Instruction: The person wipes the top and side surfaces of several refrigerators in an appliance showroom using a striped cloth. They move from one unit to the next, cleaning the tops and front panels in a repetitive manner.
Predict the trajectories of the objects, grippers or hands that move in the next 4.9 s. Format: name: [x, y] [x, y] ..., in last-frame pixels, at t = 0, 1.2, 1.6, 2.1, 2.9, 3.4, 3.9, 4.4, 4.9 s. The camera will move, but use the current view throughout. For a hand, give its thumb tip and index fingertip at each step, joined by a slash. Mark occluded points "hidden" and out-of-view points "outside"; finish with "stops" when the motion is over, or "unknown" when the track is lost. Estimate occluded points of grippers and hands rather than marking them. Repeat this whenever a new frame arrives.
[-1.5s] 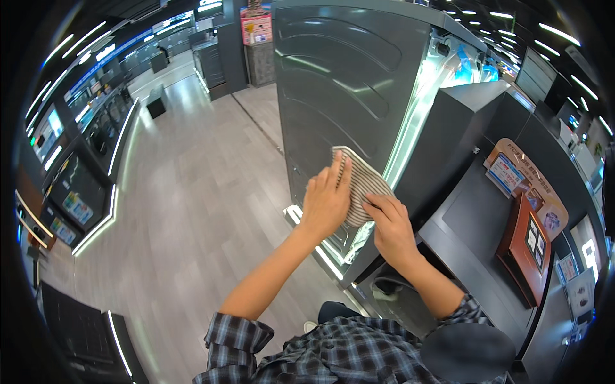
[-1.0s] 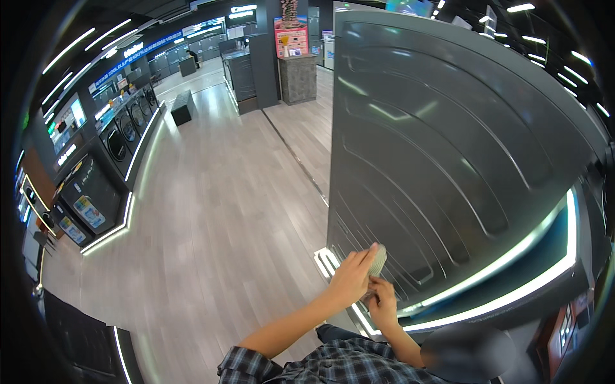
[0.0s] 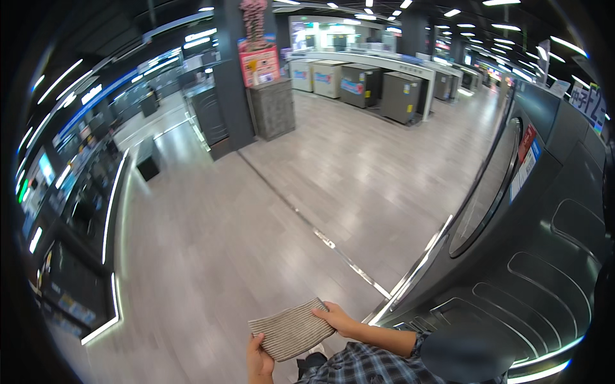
striped beige cloth: [292, 329] [374, 187] [389, 146] [429, 147] [435, 120] [451, 111] [445, 98] [445, 92] [455, 94]
left hand: [260, 334]/[263, 326] [347, 182]/[353, 183] [371, 140]/[376, 141] [417, 138]/[421, 142] [425, 116]/[425, 118] [443, 106]/[444, 107] [435, 96]/[436, 97] [438, 88]/[437, 89] [448, 92]/[448, 93]
right hand: [313, 308]/[313, 311] [398, 179]/[395, 183] [408, 145]/[406, 148] [444, 150]/[441, 152] [443, 118]/[441, 120] [460, 114]/[458, 115] [452, 98]/[450, 99] [452, 94]/[451, 94] [462, 94]/[460, 95]

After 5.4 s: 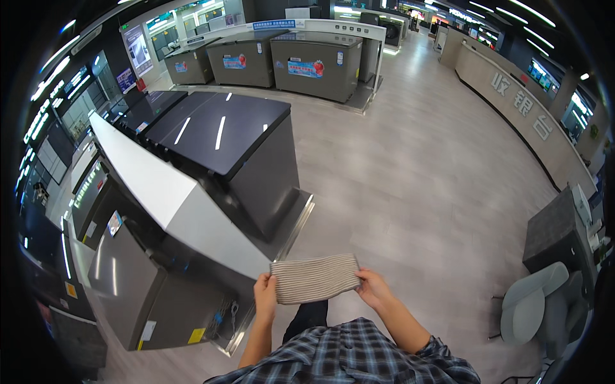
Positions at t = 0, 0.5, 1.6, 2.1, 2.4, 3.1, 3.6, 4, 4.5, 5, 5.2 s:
striped beige cloth: [315, 278] [248, 141] [264, 124] [267, 119] [265, 120] [238, 113] [220, 109] [206, 108] [189, 105] [181, 108] [184, 107]
left hand: [272, 276]/[276, 275] [221, 153]/[223, 154] [262, 124]/[248, 127] [268, 119]/[253, 121] [265, 120]/[250, 123] [238, 116]/[224, 118] [219, 112]/[207, 114] [206, 109]/[194, 112] unknown
right hand: [355, 272]/[351, 266] [271, 129]/[271, 123] [277, 122]/[272, 122] [281, 118]/[268, 115] [279, 118]/[265, 115] [249, 110]/[237, 107] [230, 106]/[220, 104] [215, 104]/[206, 103] [198, 103]/[191, 101] [190, 104]/[184, 103] [195, 102]/[188, 102]

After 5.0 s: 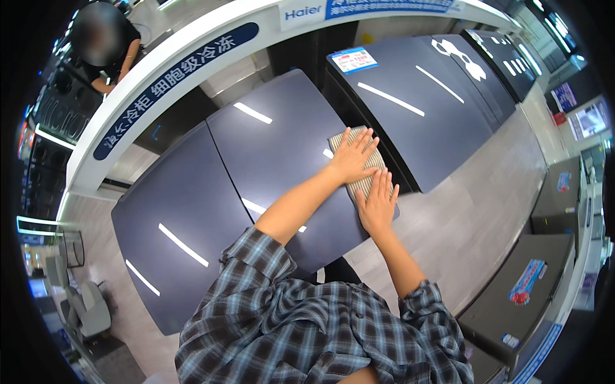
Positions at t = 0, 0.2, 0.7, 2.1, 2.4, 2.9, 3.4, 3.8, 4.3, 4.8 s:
striped beige cloth: [360, 163] [363, 171] [356, 183] [333, 179] [317, 156] [296, 123] [280, 100] [278, 93] [244, 110] [242, 125]
left hand: [375, 169]/[375, 139] [378, 170]/[371, 144] [361, 189]/[343, 167] [336, 199]/[319, 178] [318, 173]/[301, 152] [295, 137]/[279, 120] [280, 112]/[265, 98] [277, 105]/[263, 91] [239, 123]/[226, 108] [236, 141]/[222, 126]
right hand: [360, 192]/[380, 174] [364, 207]/[377, 185] [385, 211]/[376, 190] [345, 192]/[344, 165] [327, 166]/[325, 140] [302, 130]/[302, 107] [284, 105]/[285, 84] [280, 99]/[282, 80] [245, 115]/[248, 94] [243, 130]/[245, 108]

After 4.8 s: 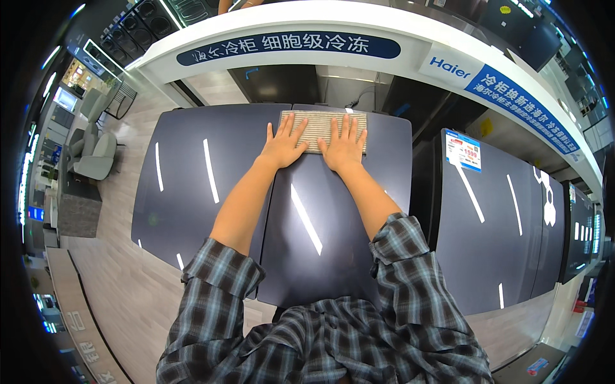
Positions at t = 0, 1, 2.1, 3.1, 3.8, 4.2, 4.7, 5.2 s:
striped beige cloth: [323, 132] [306, 231] [280, 277] [380, 296] [353, 288] [286, 275] [256, 267] [256, 256]
left hand: [308, 143]/[305, 119] [290, 243]/[286, 221] [264, 279]/[260, 276] [362, 304]/[369, 296] [331, 291]/[325, 273] [266, 275]/[257, 257] [247, 275]/[237, 252] [250, 270]/[247, 246]
right hand: [320, 139]/[337, 119] [309, 240]/[325, 224] [293, 287]/[291, 281] [389, 306]/[395, 304] [351, 298]/[363, 279] [289, 285]/[292, 265] [261, 277]/[267, 256] [267, 273]/[279, 253]

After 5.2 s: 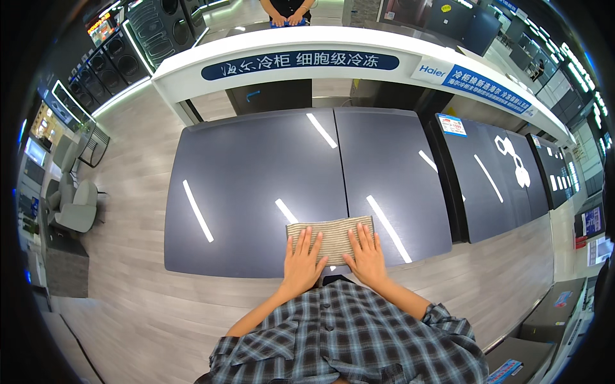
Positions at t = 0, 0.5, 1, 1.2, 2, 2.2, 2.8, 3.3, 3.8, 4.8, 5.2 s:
striped beige cloth: [331, 241] [320, 185] [313, 142] [312, 133] [265, 126] [260, 128] [257, 165] [256, 211] [258, 252] [200, 247] [197, 199]
left hand: [327, 257]/[320, 234] [315, 199]/[309, 176] [308, 153]/[303, 134] [307, 142]/[302, 124] [253, 136]/[253, 119] [245, 139]/[244, 122] [242, 179]/[239, 158] [242, 227]/[235, 203] [244, 266]/[238, 242] [190, 258]/[182, 238] [189, 210]/[182, 193]
right hand: [344, 255]/[352, 231] [332, 196]/[340, 175] [323, 150]/[331, 133] [322, 140]/[329, 124] [274, 133]/[281, 119] [270, 137]/[275, 121] [270, 176]/[275, 156] [272, 226]/[274, 203] [276, 269]/[278, 247] [210, 262]/[212, 240] [206, 212]/[211, 190]

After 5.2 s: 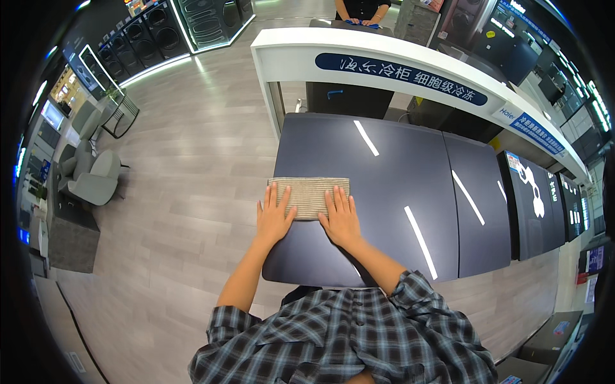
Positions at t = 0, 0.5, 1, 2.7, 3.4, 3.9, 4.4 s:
striped beige cloth: [308, 198] [315, 142] [318, 125] [280, 242] [314, 249] [391, 263] [438, 263]
left hand: [295, 209]/[287, 188] [303, 151]/[297, 132] unknown
right hand: [320, 214]/[329, 191] [324, 157]/[334, 138] [328, 135]/[336, 121] [298, 257]/[289, 238] unknown

